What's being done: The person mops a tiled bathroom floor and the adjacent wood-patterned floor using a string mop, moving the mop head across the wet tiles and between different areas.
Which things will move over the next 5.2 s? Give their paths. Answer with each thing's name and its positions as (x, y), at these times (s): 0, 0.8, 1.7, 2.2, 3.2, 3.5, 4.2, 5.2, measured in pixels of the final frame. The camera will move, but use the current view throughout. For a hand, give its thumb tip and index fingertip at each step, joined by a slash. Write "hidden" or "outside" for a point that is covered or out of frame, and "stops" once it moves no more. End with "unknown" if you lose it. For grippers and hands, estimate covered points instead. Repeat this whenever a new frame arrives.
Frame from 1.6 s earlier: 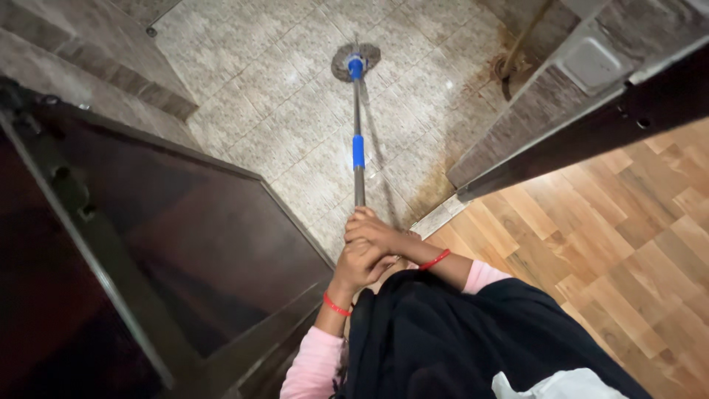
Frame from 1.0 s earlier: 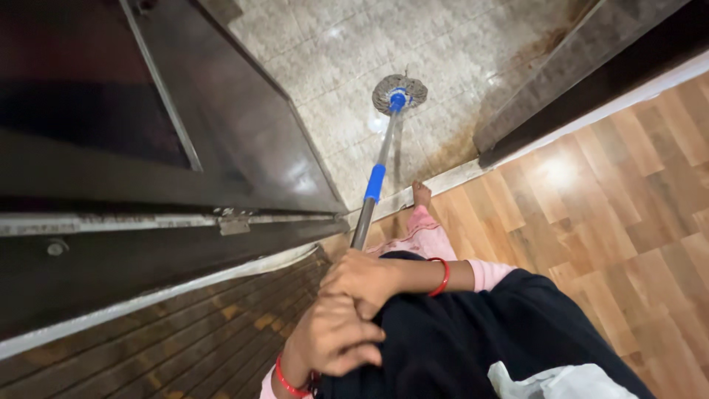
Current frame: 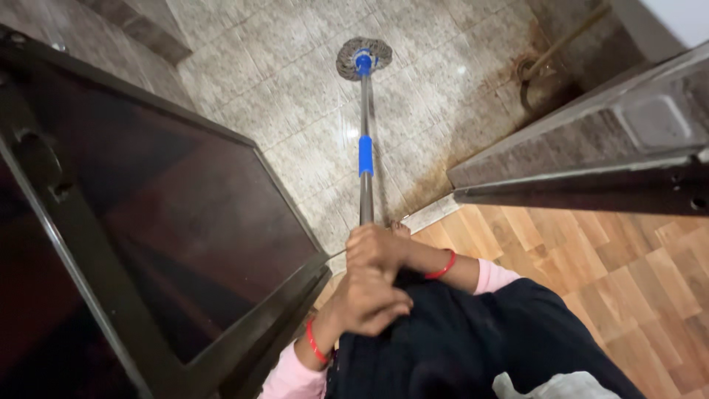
string mop with blue and steel handle: (366, 155) (353, 212) (339, 267) (369, 136) (398, 195) (397, 115) (385, 133) (351, 271)
left hand: (405, 309)/(403, 306) (373, 347)/(370, 343) outside (406, 269)/(406, 265) outside/(448, 390) (444, 284)/(451, 273) (422, 290)/(427, 283) outside
right hand: (370, 289)/(357, 268) (332, 312)/(321, 302) outside (360, 252)/(363, 236) (383, 333)/(380, 302) (404, 250)/(401, 225) (359, 241)/(368, 232) (318, 345)/(311, 331)

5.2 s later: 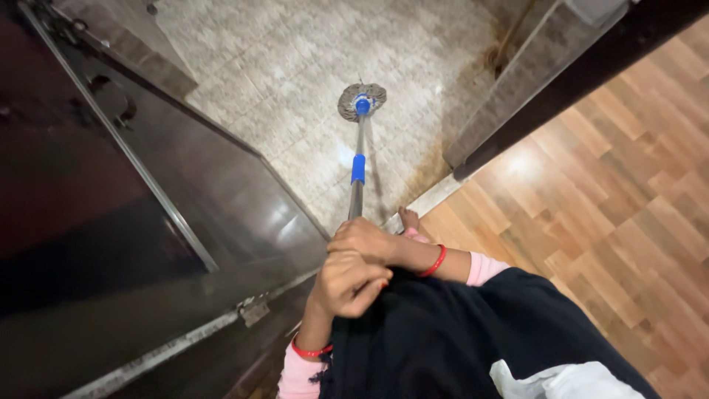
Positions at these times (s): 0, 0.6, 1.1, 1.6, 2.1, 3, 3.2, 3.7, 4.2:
string mop with blue and steel handle: (358, 170) (355, 147) (355, 66) (359, 94) (337, 187) (347, 119) (350, 80) (352, 101) (318, 204)
left hand: (383, 278)/(383, 274) (376, 286)/(379, 281) (383, 156)/(383, 150) (381, 187)/(379, 180) (344, 325)/(344, 318) (380, 235)/(380, 229) (381, 170)/(381, 163) (379, 190)/(377, 185) (343, 344)/(342, 338)
right hand: (340, 259)/(332, 249) (357, 276)/(345, 256) (349, 160)/(354, 152) (344, 190)/(346, 183) (331, 323)/(309, 312) (359, 238)/(348, 224) (361, 189)/(349, 175) (347, 201)/(347, 192) (325, 338)/(310, 316)

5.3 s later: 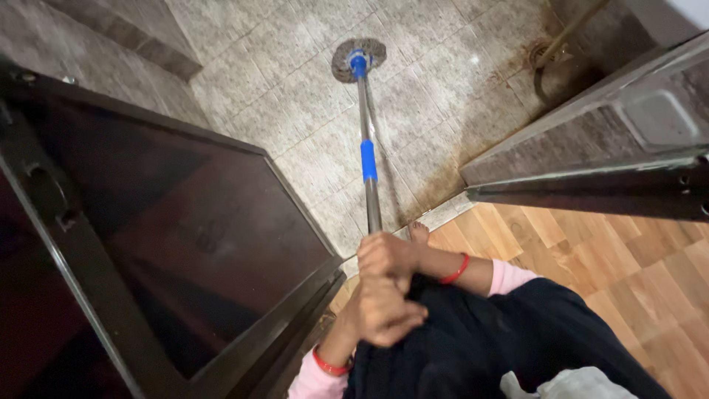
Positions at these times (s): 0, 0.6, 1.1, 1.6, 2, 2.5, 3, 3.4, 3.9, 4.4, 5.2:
string mop with blue and steel handle: (369, 161) (362, 210) (334, 374) (348, 307) (369, 172) (359, 182) (307, 365) (315, 378) (360, 209) (354, 180) (290, 396)
left hand: (417, 320)/(419, 313) (389, 347)/(393, 346) outside outside (408, 328)/(408, 317) (398, 323)/(390, 308) outside outside (410, 372)/(410, 365) (394, 300)/(394, 291) outside
right hand: (381, 295)/(370, 275) (353, 320)/(354, 309) outside outside (382, 310)/(371, 283) (361, 298)/(356, 284) outside outside (384, 344)/(377, 320) (361, 284)/(356, 275) outside

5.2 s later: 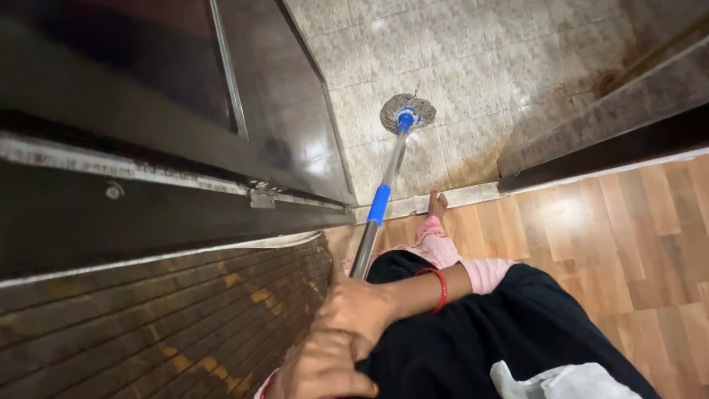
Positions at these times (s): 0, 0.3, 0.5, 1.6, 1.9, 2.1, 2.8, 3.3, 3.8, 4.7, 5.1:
string mop with blue and steel handle: (379, 205) (403, 172) (421, 140) (402, 133) (385, 199) (393, 202) (452, 85) (435, 84) (424, 153) (444, 92) (448, 70)
left hand: (354, 378)/(364, 368) (402, 350)/(410, 342) (434, 306)/(441, 301) (400, 249)/(401, 250) (352, 373)/(366, 357) outside/(379, 387) (476, 219)/(479, 218) (455, 188)/(451, 188) (417, 296)/(426, 284) (464, 233)/(460, 223) (458, 180)/(453, 181)
right hand: (350, 360)/(331, 335) (382, 331)/(378, 312) (407, 292)/(401, 274) (384, 261)/(356, 231) (352, 342)/(325, 318) (357, 361)/(337, 331) (440, 210)/(425, 197) (420, 183)/(416, 175) (390, 273)/(380, 241) (421, 208)/(424, 196) (417, 171)/(423, 161)

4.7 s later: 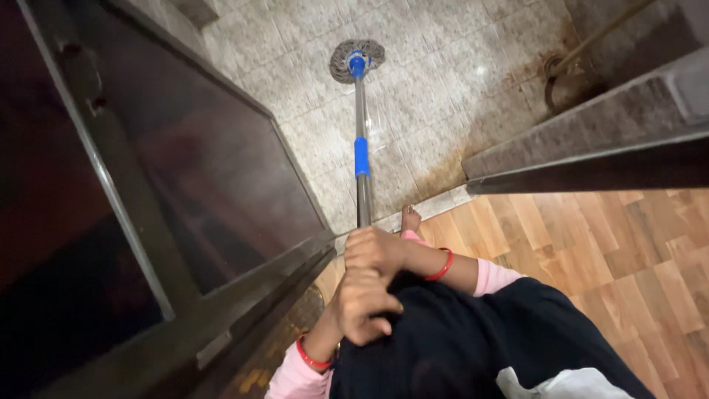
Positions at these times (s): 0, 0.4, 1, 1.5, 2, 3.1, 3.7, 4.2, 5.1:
string mop with blue and steel handle: (361, 157) (365, 126) (337, 242) (332, 259) (373, 139) (374, 235) (375, 154) (388, 107) (286, 272)
left hand: (395, 332)/(395, 311) (392, 252)/(390, 248) outside/(345, 396) outside (395, 293)/(392, 290) outside (394, 317)/(391, 313) (411, 234)/(403, 231) outside
right hand: (360, 285)/(363, 269) (356, 233)/(361, 222) (334, 361)/(310, 328) outside/(317, 381) (365, 268)/(357, 250) (341, 358)/(322, 333) (365, 287)/(360, 268) (374, 217)/(376, 207) (266, 382)/(260, 365)

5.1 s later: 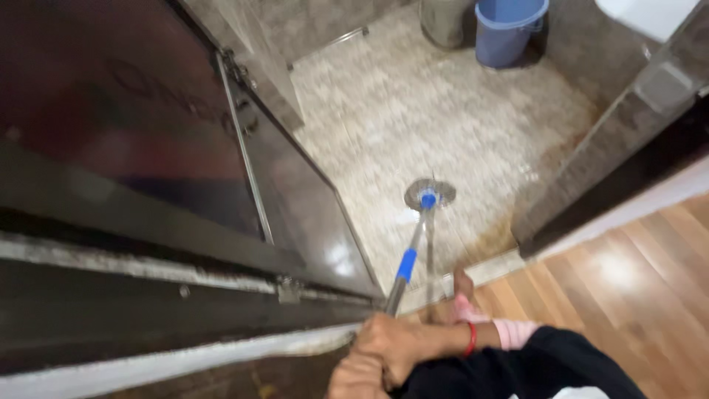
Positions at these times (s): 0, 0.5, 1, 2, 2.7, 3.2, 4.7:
string mop with blue and steel handle: (407, 265) (424, 204) (449, 174) (454, 237) (460, 161) (455, 214) (463, 165)
left hand: (417, 394)/(416, 383) (371, 235)/(375, 242) (473, 273)/(464, 273) outside (492, 254)/(486, 253) (482, 324)/(476, 322) (492, 255)/(489, 254)
right hand: (378, 383)/(374, 364) (392, 274)/(407, 265) (434, 269)/(432, 258) (462, 370)/(461, 345) (460, 254)/(457, 242) (438, 313)/(427, 295) (454, 253)/(449, 241)

